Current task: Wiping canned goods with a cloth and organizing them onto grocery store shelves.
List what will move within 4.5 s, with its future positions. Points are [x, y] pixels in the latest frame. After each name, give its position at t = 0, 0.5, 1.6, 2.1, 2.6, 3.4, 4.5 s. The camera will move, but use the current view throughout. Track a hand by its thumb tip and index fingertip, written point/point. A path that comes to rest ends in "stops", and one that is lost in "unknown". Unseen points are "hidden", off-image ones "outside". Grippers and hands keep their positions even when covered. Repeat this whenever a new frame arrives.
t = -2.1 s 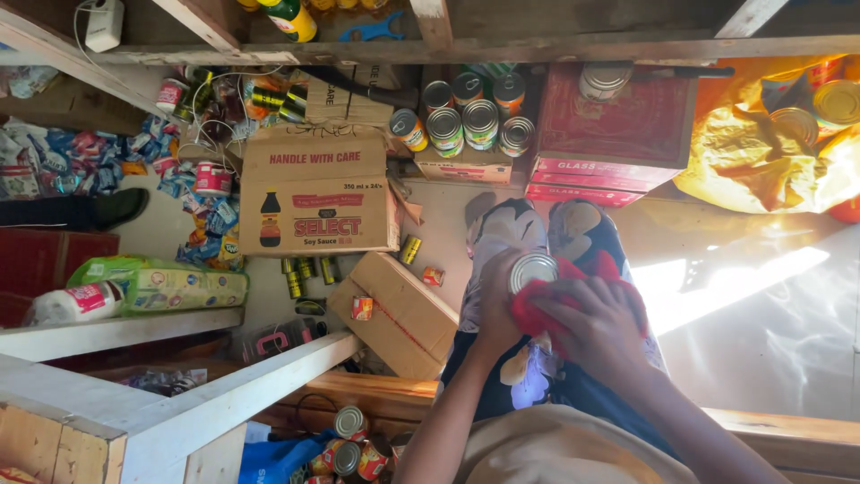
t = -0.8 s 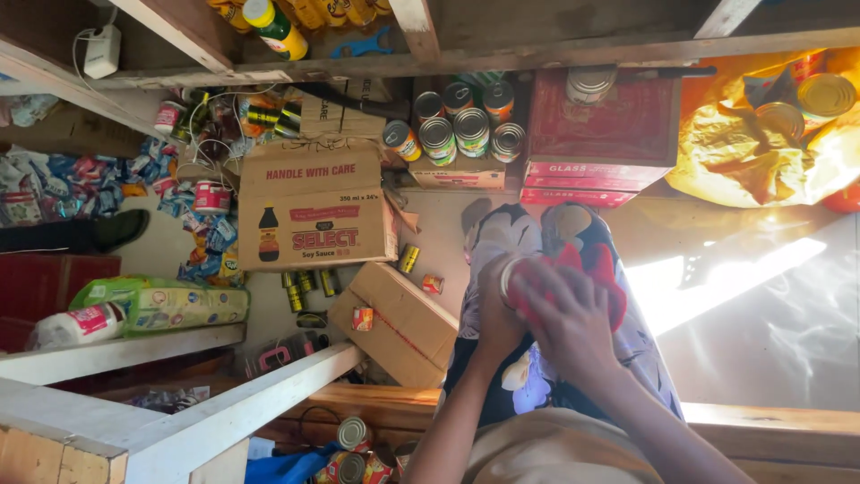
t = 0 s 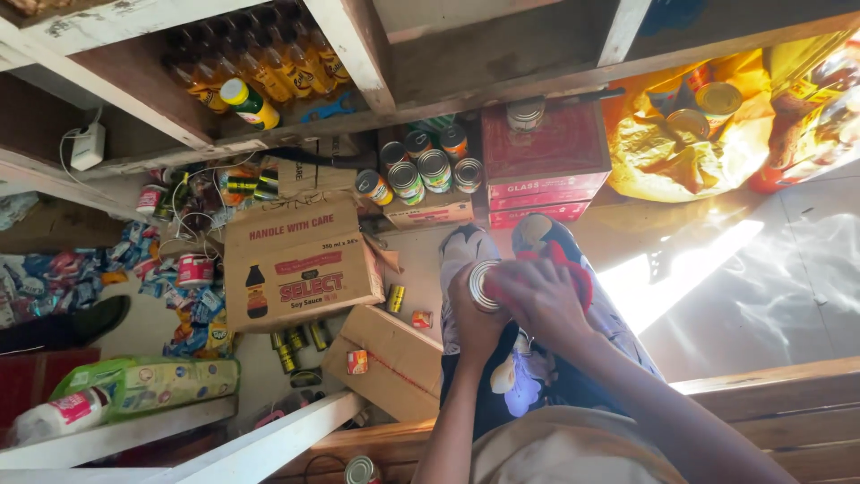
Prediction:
red and yellow Alaska milk can: [488, 286] [480, 280] [459, 273] [460, 273] [466, 264] [480, 282] [503, 269]
red cloth: [554, 280] [531, 319] [503, 306] [507, 320] [514, 289] [564, 280] [542, 271]
left hand: [519, 301]/[476, 263] [506, 292]/[467, 257] [486, 284]/[445, 253] [467, 299]/[456, 257] [441, 278]/[485, 238] [439, 280]/[485, 252] [533, 289]/[490, 252]
right hand: [504, 304]/[494, 276] [507, 304]/[498, 284] [500, 308]/[493, 276] [514, 285]/[497, 260] [515, 311]/[526, 260] [567, 278]/[575, 246] [505, 322]/[498, 264]

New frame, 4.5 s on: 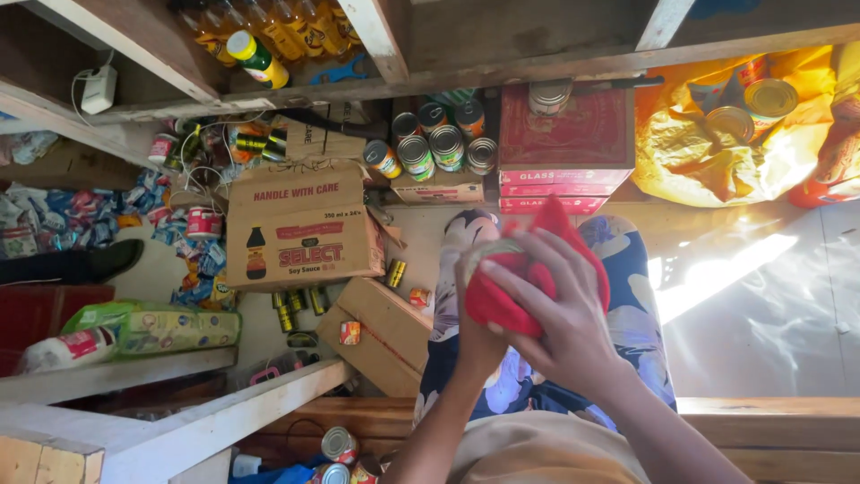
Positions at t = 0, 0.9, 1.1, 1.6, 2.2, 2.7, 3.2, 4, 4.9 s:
red and yellow Alaska milk can: [500, 269] [514, 315] [512, 310] [490, 321] [499, 303] [531, 330] [463, 271] [459, 209] outside
red cloth: [535, 278] [531, 325] [545, 299] [529, 269] [586, 298] [526, 287] [528, 320] [479, 362] [479, 362]
left hand: [528, 293]/[489, 250] [549, 343]/[488, 268] [549, 333]/[486, 269] [531, 355]/[475, 279] [532, 323]/[472, 261] [566, 356]/[512, 283] [463, 276]/[446, 240] [461, 228]/[428, 168] outside
right hand: [491, 327]/[490, 266] [564, 291]/[526, 290] [561, 277]/[539, 268] [534, 301]/[530, 258] [594, 321]/[606, 283] [531, 299]/[521, 254] [542, 304]/[543, 274] [481, 273]/[501, 178] outside

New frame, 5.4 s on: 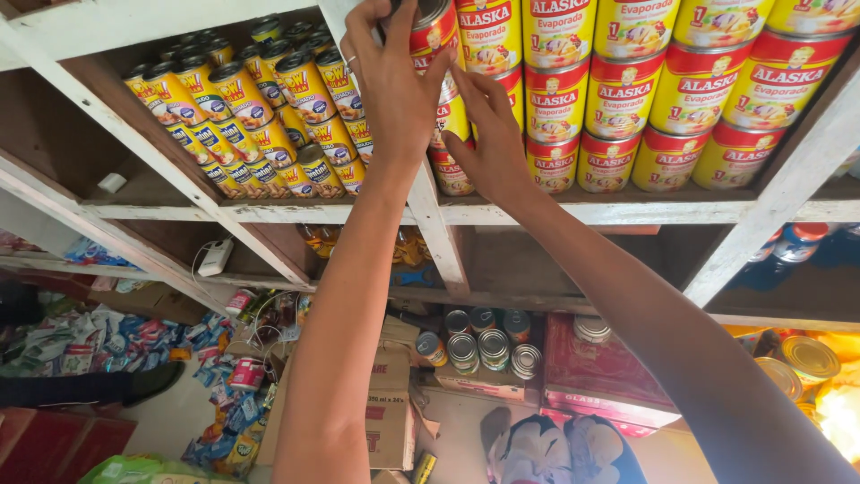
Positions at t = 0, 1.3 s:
left hand: [451, 54]/outside [438, 84]/outside
right hand: [446, 138]/[457, 63] [451, 168]/[437, 110]

